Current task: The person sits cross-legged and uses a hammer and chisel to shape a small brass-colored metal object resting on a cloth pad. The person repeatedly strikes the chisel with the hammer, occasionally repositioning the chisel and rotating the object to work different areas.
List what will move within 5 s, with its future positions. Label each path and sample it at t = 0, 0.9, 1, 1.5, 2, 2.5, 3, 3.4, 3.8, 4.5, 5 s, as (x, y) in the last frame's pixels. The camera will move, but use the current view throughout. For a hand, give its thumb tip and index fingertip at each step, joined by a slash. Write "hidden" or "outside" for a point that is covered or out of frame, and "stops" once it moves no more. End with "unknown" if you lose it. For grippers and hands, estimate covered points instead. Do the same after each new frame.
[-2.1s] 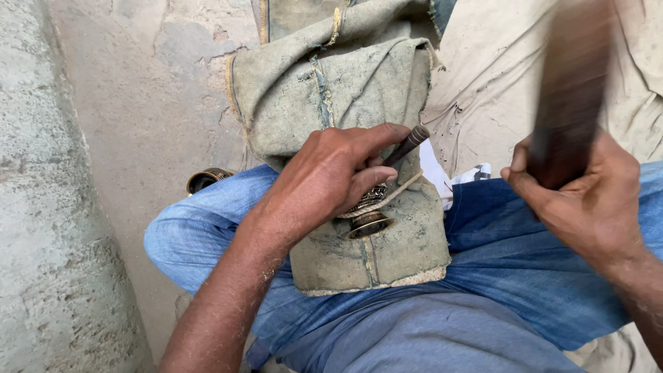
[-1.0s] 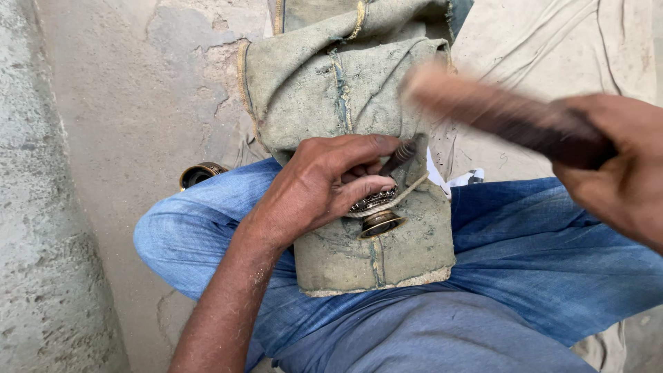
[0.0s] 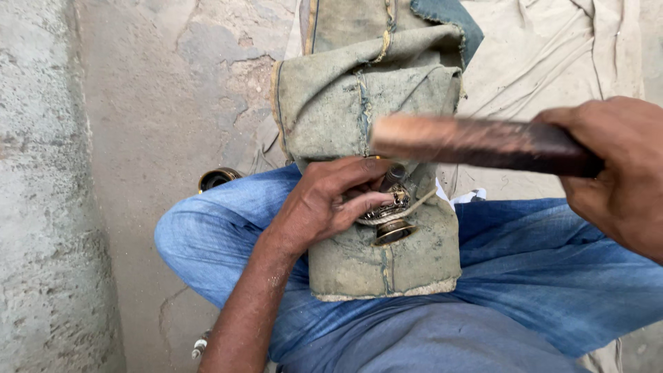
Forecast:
wooden mallet stick: (497, 143) (521, 100) (492, 111) (467, 137) (468, 114) (418, 169) (423, 165) (418, 168) (518, 173) (544, 206) (510, 217)
dark metal chisel: (393, 176) (365, 183) (358, 186) (352, 208) (344, 231) (418, 262) (329, 216) (352, 191) (433, 163) (445, 168) (447, 169)
engraved brass vase: (386, 206) (386, 206) (386, 206) (386, 206) (386, 206) (380, 196) (378, 198) (385, 197) (408, 215) stops
off-white rope loop: (394, 217) (394, 217) (394, 217) (394, 217) (394, 217) (372, 216) (391, 216) stops
left hand: (391, 202)/(391, 171) (372, 207)/(365, 169) (373, 206)/(361, 169) (370, 205)/(354, 177) (352, 232)/(348, 215) (398, 250)/(411, 220) (326, 231)/(323, 208) (377, 210)/(365, 187) (428, 190)/(432, 150) (433, 190)/(444, 154) (433, 192)/(448, 157)
right hand: (550, 151)/(544, 121) (524, 149)/(514, 117) (522, 147)/(513, 114) (519, 127)/(503, 104) (497, 173)/(500, 138) (430, 223)/(408, 193) (426, 214)/(407, 180) (420, 213)/(402, 181) (490, 233)/(483, 183) (519, 272)/(529, 221) (527, 268)/(534, 227)

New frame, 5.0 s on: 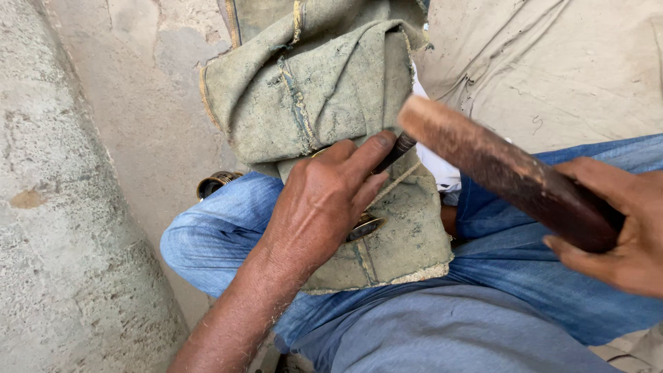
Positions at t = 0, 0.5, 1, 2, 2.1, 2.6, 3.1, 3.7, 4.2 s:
wooden mallet stick: (518, 178) (522, 172) (565, 158) (537, 188) (559, 182) (530, 190) (549, 83) (394, 102) (425, 107)
dark metal chisel: (394, 152) (396, 152) (394, 156) (396, 160) (397, 161) (347, 155) (335, 174) (336, 171) (341, 170)
left hand: (384, 180)/(392, 138) (385, 182)/(392, 137) (383, 182)/(395, 139) (384, 189)/(401, 142) (381, 189)/(398, 144) (356, 186)/(351, 138) (346, 191)/(322, 160) (348, 191)/(326, 157) (349, 192)/(329, 160)
right hand: (542, 237)/(549, 188) (523, 243)/(537, 204) (526, 240)/(543, 202) (526, 254)/(542, 220) (522, 254)/(540, 217) (500, 254)/(508, 214) (527, 181)/(542, 132) (486, 134)/(470, 86) (512, 149)/(494, 106)

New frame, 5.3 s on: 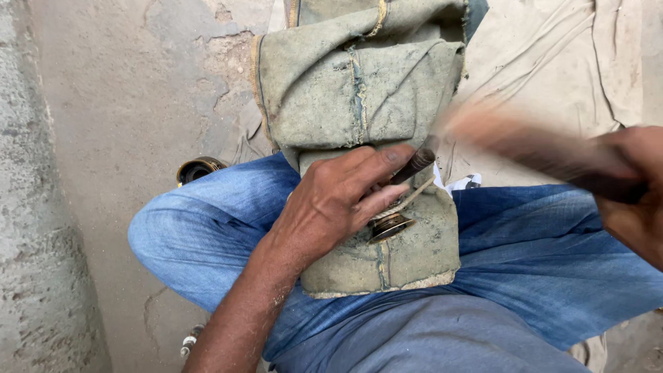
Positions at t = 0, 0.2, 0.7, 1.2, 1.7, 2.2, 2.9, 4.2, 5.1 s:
wooden mallet stick: (549, 153) (580, 146) (540, 166) (595, 145) (609, 129) (559, 76) (498, 104) (566, 119) (542, 154)
dark metal chisel: (412, 167) (413, 168) (413, 172) (416, 170) (391, 163) (361, 179) (369, 173) (381, 177) (389, 177)
left hand: (403, 196)/(409, 150) (403, 196)/(413, 151) (403, 198)/(413, 154) (407, 193)/(419, 153) (393, 194)/(390, 148) (379, 193)/(361, 165) (381, 191)/(364, 161) (383, 200)/(377, 161) (387, 202)/(383, 164)
right hand: (578, 178)/(588, 150) (582, 178)/(588, 151) (584, 173)/(587, 149) (579, 176)/(582, 152) (569, 157)/(571, 127) (556, 158)/(538, 133) (586, 142)/(574, 106) (585, 166)/(577, 139) (582, 165)/(582, 138)

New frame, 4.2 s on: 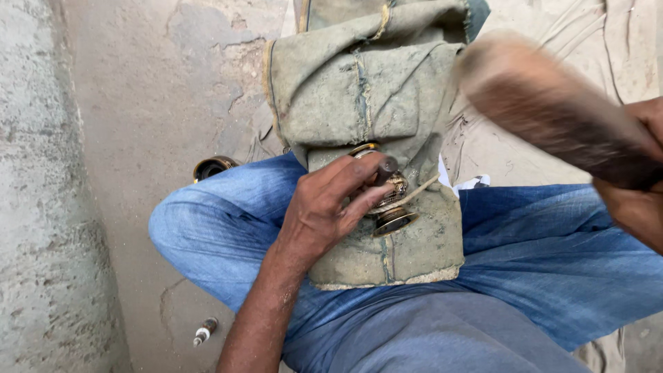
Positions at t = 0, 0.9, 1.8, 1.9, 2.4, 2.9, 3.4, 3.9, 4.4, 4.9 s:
wooden mallet stick: (565, 116) (544, 152) (561, 122) (570, 128) (536, 141) (506, 172) (534, 158) (587, 142) (517, 196) (542, 185)
dark metal chisel: (383, 172) (391, 172) (407, 148) (419, 154) (410, 154) (414, 159) (423, 157) (426, 159) (426, 166) (431, 162)
left hand: (385, 193)/(379, 156) (389, 195)/(385, 159) (412, 174)/(403, 139) (414, 176)/(415, 138) (409, 177)/(404, 138) (411, 180)/(414, 140) (415, 183)/(421, 142) (417, 184)/(423, 142) (417, 187)/(427, 151) (418, 185)/(432, 149)
right hand: (584, 162)/(575, 135) (584, 162)/(584, 135) (520, 207)/(539, 181) (537, 202)/(563, 169) (548, 201)/(556, 164) (541, 212)/(552, 183) (536, 218)/(555, 191) (539, 221)/(562, 208) (533, 241)/(548, 216) (535, 237)/(555, 214)

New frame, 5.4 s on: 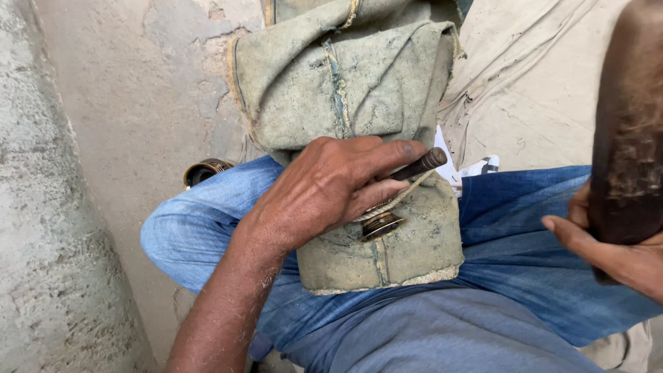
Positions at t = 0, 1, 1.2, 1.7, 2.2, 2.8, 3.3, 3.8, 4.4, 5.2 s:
wooden mallet stick: (630, 145) (601, 130) (621, 124) (511, 133) (521, 122) (651, 100) (606, 41) (537, 141) (626, 136) (474, 264)
dark metal chisel: (420, 166) (419, 147) (412, 147) (393, 153) (380, 154) (367, 171) (352, 168) (413, 137) (418, 143) (313, 206)
left hand: (404, 191)/(421, 150) (406, 180)/(416, 142) (404, 183)/(412, 141) (388, 188)/(394, 139) (382, 188)/(379, 143) (368, 199)/(370, 157) (362, 197)/(351, 156) (409, 175)/(409, 137) (411, 178)/(412, 140) (315, 223)/(315, 198)
right hand: (550, 233)/(571, 218) (547, 206)/(563, 191) (550, 186)/(571, 189) (537, 196)/(542, 152) (565, 172)/(562, 139) (578, 143)/(598, 133) (558, 156)/(562, 111) (535, 203)/(547, 153) (548, 199)/(567, 177) (508, 309)/(513, 255)

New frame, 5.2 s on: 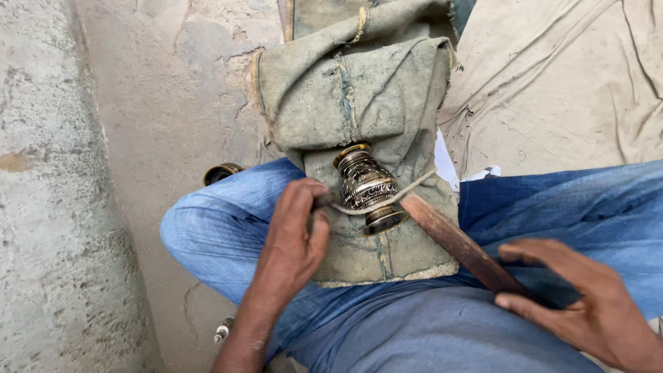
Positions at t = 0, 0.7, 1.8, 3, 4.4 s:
wooden mallet stick: (471, 257) (408, 201) stops
dark metal chisel: (322, 199) (360, 161) (137, 162) (392, 250) (366, 272)
engraved brass vase: (368, 186) (367, 193) (165, 161) (161, 175) (161, 175)
dark banded brass vase: (223, 173) (223, 173) (223, 173) (381, 177) (384, 186)
off-white rope loop: (373, 208) (374, 145) (352, 153) stops
left hand: (324, 215)/(325, 191) (349, 157)/(354, 133) (151, 154)/(146, 151) (390, 226)/(405, 187) (372, 223)/(360, 213)
right hand: (504, 300)/(508, 248) (405, 241)/(380, 213) (387, 219)/(383, 195) (436, 244)/(439, 219) (411, 228)/(414, 184)

